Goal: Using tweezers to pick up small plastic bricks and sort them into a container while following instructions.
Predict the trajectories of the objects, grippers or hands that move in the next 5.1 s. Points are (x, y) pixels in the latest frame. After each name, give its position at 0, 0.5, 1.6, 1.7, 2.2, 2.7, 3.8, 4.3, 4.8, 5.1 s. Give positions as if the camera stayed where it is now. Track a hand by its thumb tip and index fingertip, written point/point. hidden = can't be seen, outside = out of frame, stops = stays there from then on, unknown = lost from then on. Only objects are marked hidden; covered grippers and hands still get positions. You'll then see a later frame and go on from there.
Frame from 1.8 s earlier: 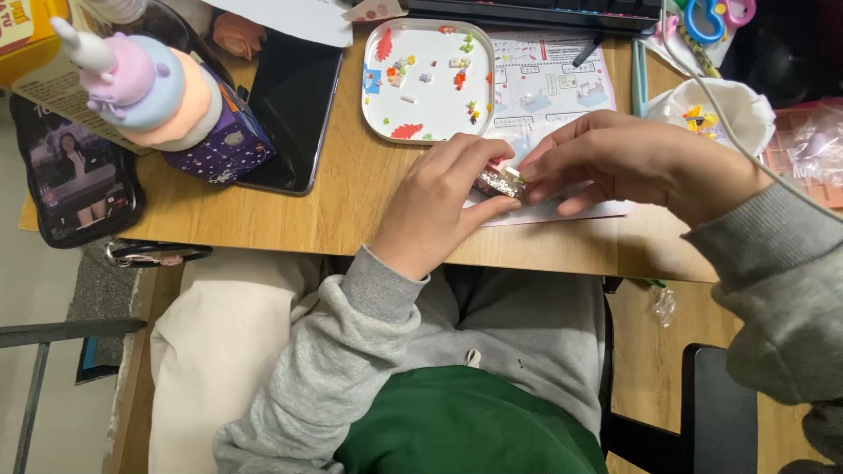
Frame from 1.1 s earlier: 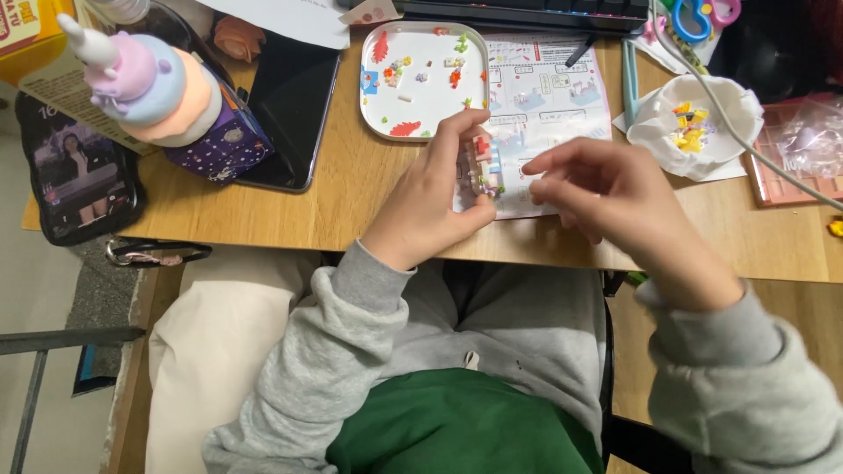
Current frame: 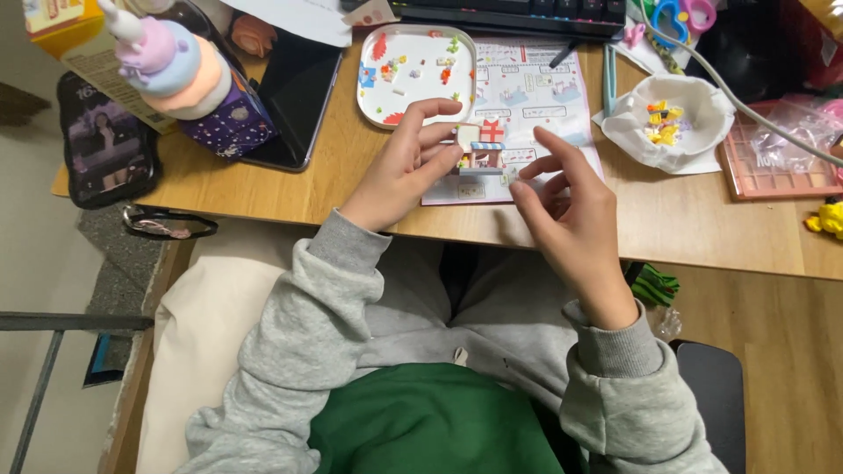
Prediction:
small brick house model: (479, 147) (482, 143) (484, 128) (483, 127) (486, 123) (481, 141) (489, 128) stops
black plastic stick piece: (562, 55) (562, 55) (562, 55) (562, 55) (562, 55) (562, 55) (562, 55) (555, 62) (661, 41) hidden
left hand: (454, 152)/(454, 104) (463, 153)/(469, 120) (470, 128)/(467, 116) (470, 126)/(466, 118) (468, 132)/(472, 110) (470, 116)/(487, 103) (470, 125)/(480, 110) (409, 132)/(423, 115) (395, 128)/(408, 122) (399, 126)/(405, 120)
right hand: (514, 184)/(537, 132) (605, 166)/(608, 143) (575, 193)/(570, 186) (565, 194)/(564, 187) (500, 141)/(517, 98) (492, 170)/(514, 150) (591, 172)/(584, 163) (583, 71)/(557, 44) (674, 45)/(659, 37) (621, 89)/(620, 47)

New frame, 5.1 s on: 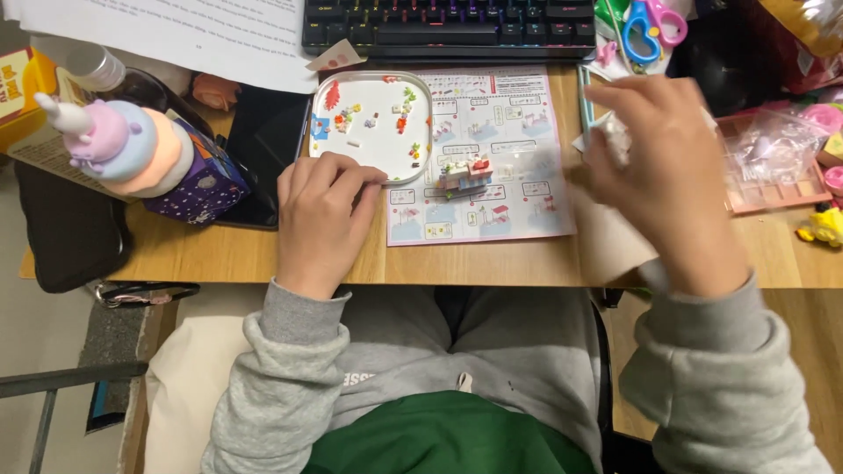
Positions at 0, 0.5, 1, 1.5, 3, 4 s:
small brick house model: (464, 178) (490, 161) (550, 114) (622, 26) (524, 163) (509, 148)
pink-edged instruction sheet: (477, 155) (477, 155) (478, 210) (428, 188) (508, 229) (506, 216)
left hand: (373, 185)/(379, 178) (382, 198)/(388, 186) (453, 290)/(479, 262) (360, 244)/(366, 224) (380, 212)/(387, 207) (401, 187)/(413, 178)
right hand: (597, 131)/(592, 90) (499, 186)/(493, 147) (559, 135)/(559, 96) (629, 59)/(639, 2) (535, 180)/(529, 147) (523, 153)/(517, 126)

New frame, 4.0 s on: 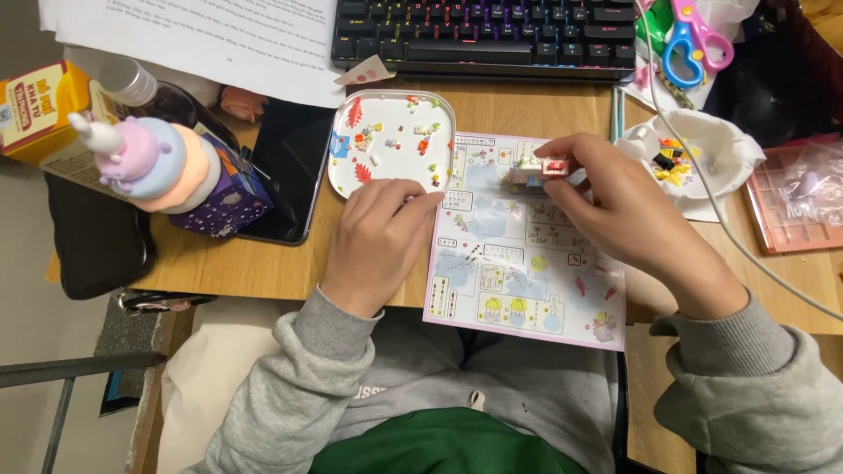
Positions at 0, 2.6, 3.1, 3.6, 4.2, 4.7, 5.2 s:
small brick house model: (537, 174) (522, 102) stops
pink-edged instruction sheet: (529, 242) (525, 239) (525, 239) (526, 220) (539, 250) stops
left hand: (424, 210)/(437, 202) (430, 109)/(428, 102) (433, 126)/(434, 114) (483, 258)/(484, 239) (434, 193)/(437, 183) (476, 244)/(481, 228) (727, 453)/(708, 338)

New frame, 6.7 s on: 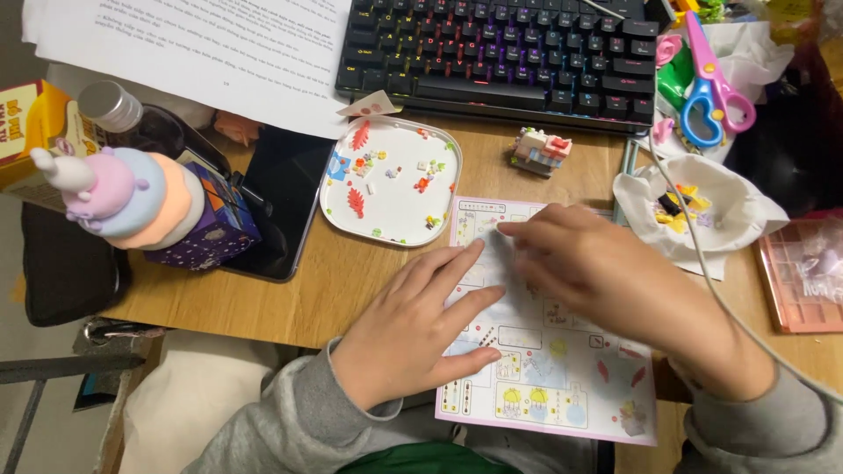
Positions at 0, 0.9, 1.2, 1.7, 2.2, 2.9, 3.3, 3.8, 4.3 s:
left hand: (498, 351)/(496, 293) (502, 338)/(497, 282) (447, 286)/(438, 257) (409, 283)/(405, 271) (408, 186)/(410, 185) (421, 169)/(415, 171) (436, 158)/(426, 160) (450, 157)/(458, 189) (375, 180)/(377, 175)
right hand: (529, 265)/(505, 226) (505, 267)/(478, 218) (506, 266)/(476, 215) (492, 236)/(468, 202) (523, 181)/(518, 170) (551, 160)/(542, 154) (558, 159)/(549, 154) (551, 169)/(540, 157) (508, 229)/(494, 208)

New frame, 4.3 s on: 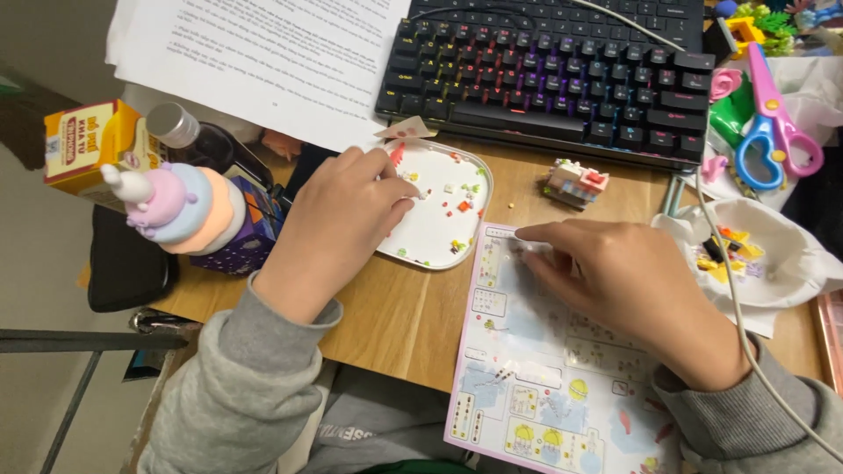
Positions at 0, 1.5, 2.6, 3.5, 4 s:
left hand: (404, 200)/(407, 195) (470, 212)/(483, 204) (445, 187)/(438, 190) (512, 207)/(529, 208) (436, 207)/(452, 190)
right hand: (534, 260)/(521, 237) (519, 215)/(523, 217) (543, 215)/(554, 210) (524, 208)/(525, 207) (524, 219)/(530, 217)

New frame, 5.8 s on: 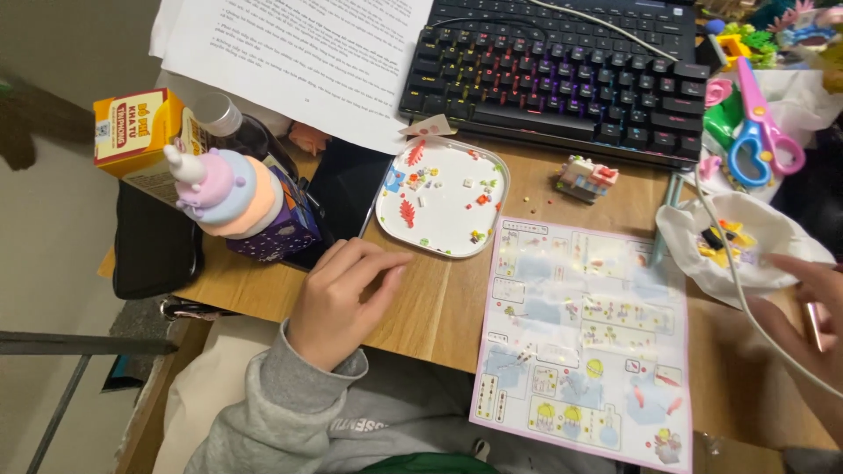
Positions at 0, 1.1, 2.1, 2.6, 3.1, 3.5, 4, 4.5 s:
black plastic stick piece: (711, 240) (488, 322) (445, 244) (463, 263) (479, 281) (455, 313) (469, 326) (477, 321)
tissue-lined bowl of bricks: (740, 245) (495, 322) (462, 241) (465, 247) (469, 276) (446, 304) (462, 313) (473, 315)
light blue tweezers: (668, 211) (668, 211) (668, 211) (668, 211) (668, 211) (666, 218) (701, 289) (571, 331)
left hand: (396, 265)/(407, 255) (431, 289)/(479, 255) (416, 212)/(466, 200) (412, 221)/(467, 200) (426, 281)/(443, 236) (406, 293)/(428, 255) (421, 305)/(444, 252) (438, 265)/(477, 256)

